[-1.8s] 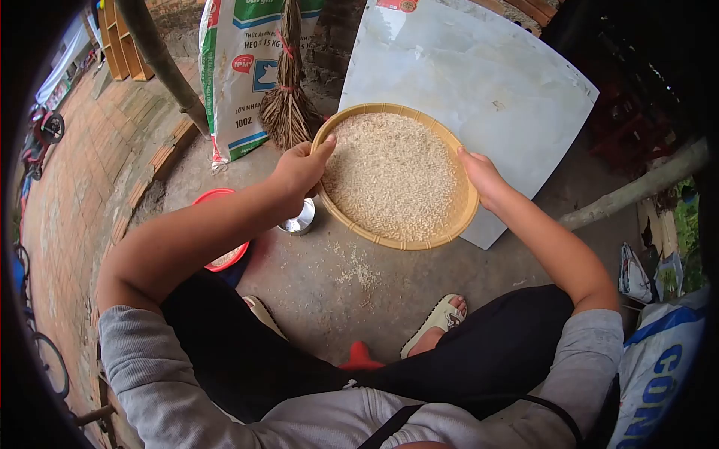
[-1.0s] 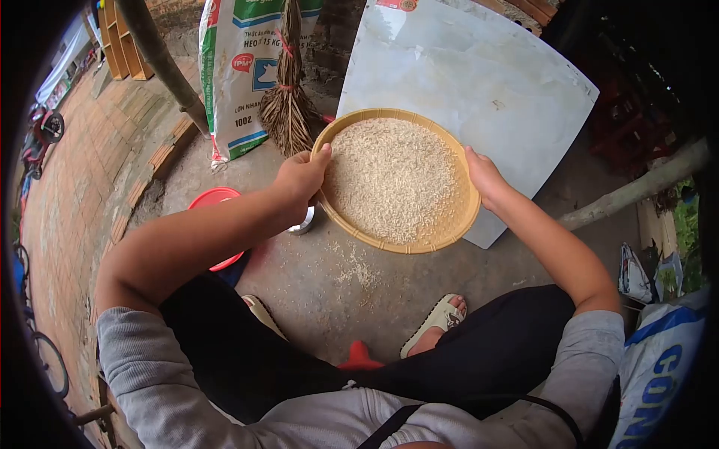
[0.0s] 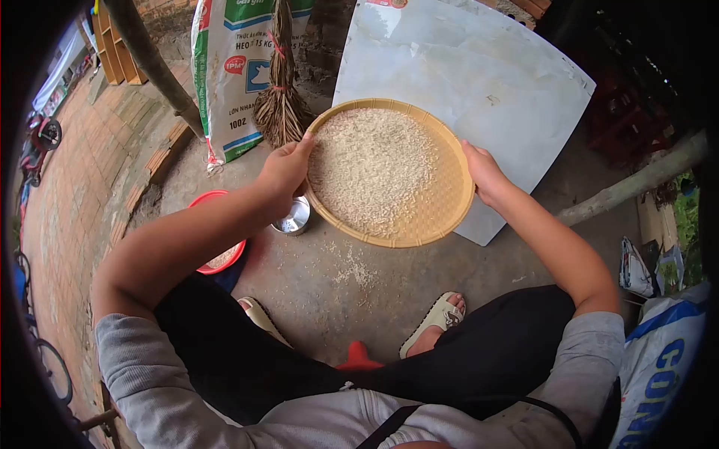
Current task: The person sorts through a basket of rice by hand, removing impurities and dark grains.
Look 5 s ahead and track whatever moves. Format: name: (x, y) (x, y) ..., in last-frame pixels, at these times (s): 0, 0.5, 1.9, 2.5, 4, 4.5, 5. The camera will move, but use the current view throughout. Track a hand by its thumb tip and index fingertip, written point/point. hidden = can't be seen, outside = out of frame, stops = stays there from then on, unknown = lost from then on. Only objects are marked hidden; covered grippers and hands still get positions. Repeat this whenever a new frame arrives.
round woven bamboo basket of rice: (389, 173) (366, 169) (352, 254) stops
left hand: (307, 135)/(316, 153) (286, 121)/(299, 137) (310, 245)/(303, 249) (310, 241)/(304, 236) (332, 236)/(341, 234) (329, 241)/(327, 239) (338, 234)/(343, 234)
right hand: (462, 140)/(443, 152) (449, 148)/(435, 167) (394, 252)/(401, 252) (384, 239)/(391, 237) (350, 237)/(349, 236) (357, 240)/(355, 240) (343, 233)/(342, 232)

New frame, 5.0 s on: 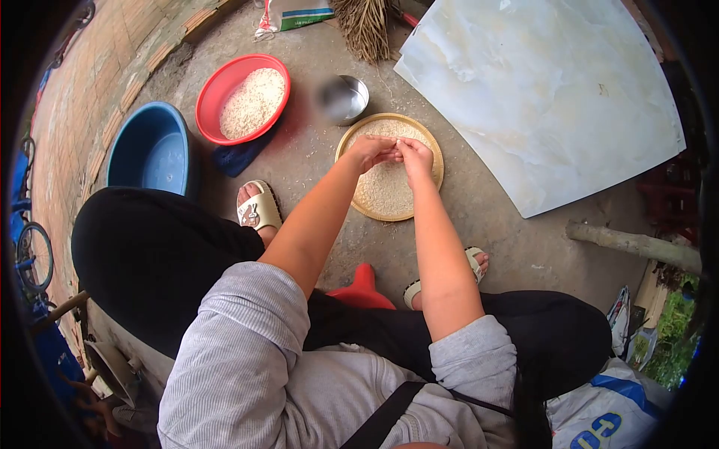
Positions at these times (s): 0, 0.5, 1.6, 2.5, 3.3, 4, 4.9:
left hand: (394, 140)/(398, 142) (380, 133)/(383, 135) (339, 92)/(350, 70) (387, 117)/(386, 121) (370, 127)/(373, 134) (381, 140)/(379, 139) (374, 130)/(379, 137)
right hand: (399, 141)/(396, 139) (385, 137)/(383, 133) (408, 150)/(407, 150) (410, 147)/(410, 146) (393, 147)/(392, 146) (412, 146)/(415, 143) (398, 152)/(401, 147)

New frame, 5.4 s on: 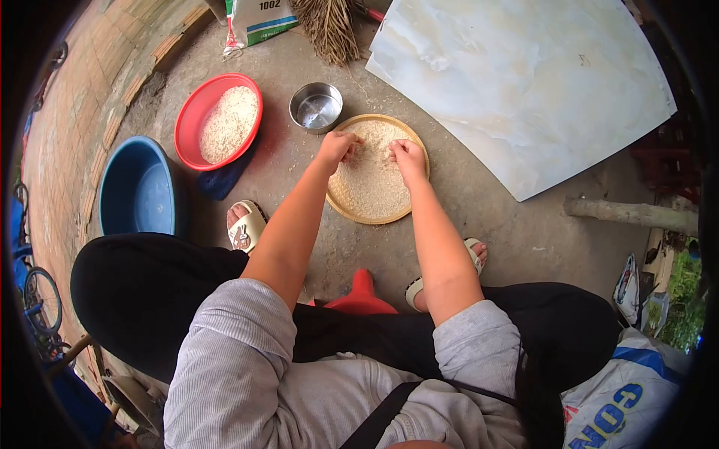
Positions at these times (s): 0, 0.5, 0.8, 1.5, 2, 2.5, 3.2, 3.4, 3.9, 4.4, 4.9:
left hand: (356, 139)/(362, 144) (377, 131)/(383, 134) (383, 131)/(386, 132) (322, 83)/(331, 87) (294, 85)/(298, 83) (353, 145)/(353, 139) (359, 131)/(360, 134) (362, 133)/(366, 132) (366, 130)/(370, 127) (368, 129)/(368, 128) (369, 141)/(371, 140)
right hand: (392, 143)/(391, 147) (395, 138)/(390, 139) (391, 138)/(387, 139) (361, 107)/(363, 109) (355, 103)/(350, 99) (401, 149)/(398, 147) (387, 132)/(387, 127) (383, 131)/(380, 127) (386, 137)/(381, 133) (371, 131)/(370, 131) (372, 143)/(373, 144)

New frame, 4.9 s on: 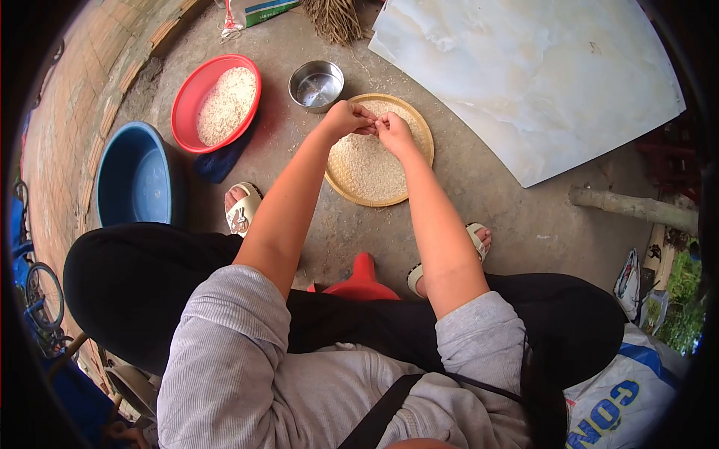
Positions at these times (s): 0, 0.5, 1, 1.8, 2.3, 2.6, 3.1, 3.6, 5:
left hand: (372, 120)/(373, 120) (354, 101)/(360, 97) (295, 73)/(300, 71) (375, 138)/(375, 133) (373, 118)/(367, 124) (370, 130)/(370, 125) (381, 137)/(379, 136) (368, 105)/(370, 101) (384, 121)/(383, 123)
right hand: (374, 123)/(376, 124) (385, 102)/(387, 101) (359, 87)/(361, 79) (394, 143)/(393, 137) (409, 130)/(410, 132) (410, 130)/(409, 130) (408, 134)/(402, 134) (403, 144)/(403, 139) (418, 138)/(419, 136)

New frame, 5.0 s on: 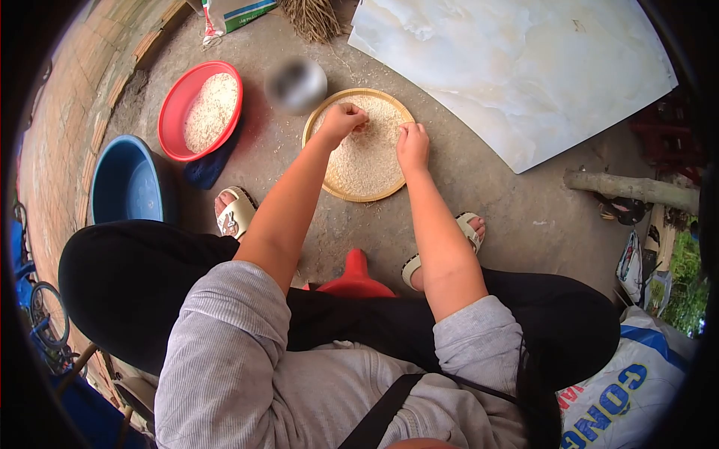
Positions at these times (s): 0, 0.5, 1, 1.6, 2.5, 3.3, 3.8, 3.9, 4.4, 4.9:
left hand: (366, 115)/(366, 117) (365, 120)/(365, 118) (365, 122)/(369, 122) (368, 125)/(368, 128) (363, 116)/(364, 119) (346, 85)/(351, 84) (290, 76)/(296, 70) (283, 81)/(289, 73) (334, 98)/(332, 94) (360, 149)/(356, 140)
right hand: (402, 130)/(403, 128) (395, 138)/(397, 135) (394, 137)/(398, 138) (405, 144)/(406, 141) (404, 127)/(406, 126) (380, 103)/(377, 112) (306, 70)/(303, 64) (317, 85)/(313, 77) (381, 129)/(380, 119) (400, 139)/(400, 135)

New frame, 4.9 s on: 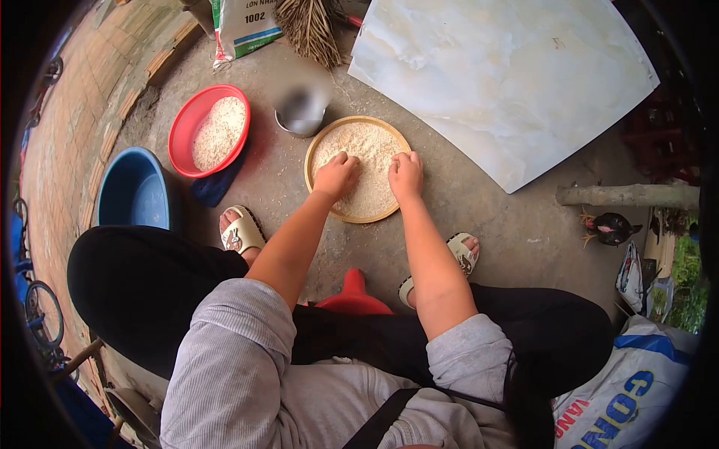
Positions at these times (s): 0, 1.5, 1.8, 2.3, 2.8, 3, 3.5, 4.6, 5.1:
left hand: (359, 173)/(355, 164) (381, 151)/(379, 151) (382, 152)/(379, 150) (353, 117)/(357, 116) (346, 139)/(350, 145) (352, 153)/(351, 158) (363, 160)/(360, 162) (356, 136)/(353, 136) (316, 104)/(327, 106)
right hand: (395, 163)/(395, 160) (408, 149)/(408, 150) (408, 152)/(408, 154) (404, 147)/(408, 147) (408, 126)/(405, 124) (394, 143)/(398, 141) (389, 147)/(391, 150) (394, 123)/(388, 126) (354, 101)/(343, 105)

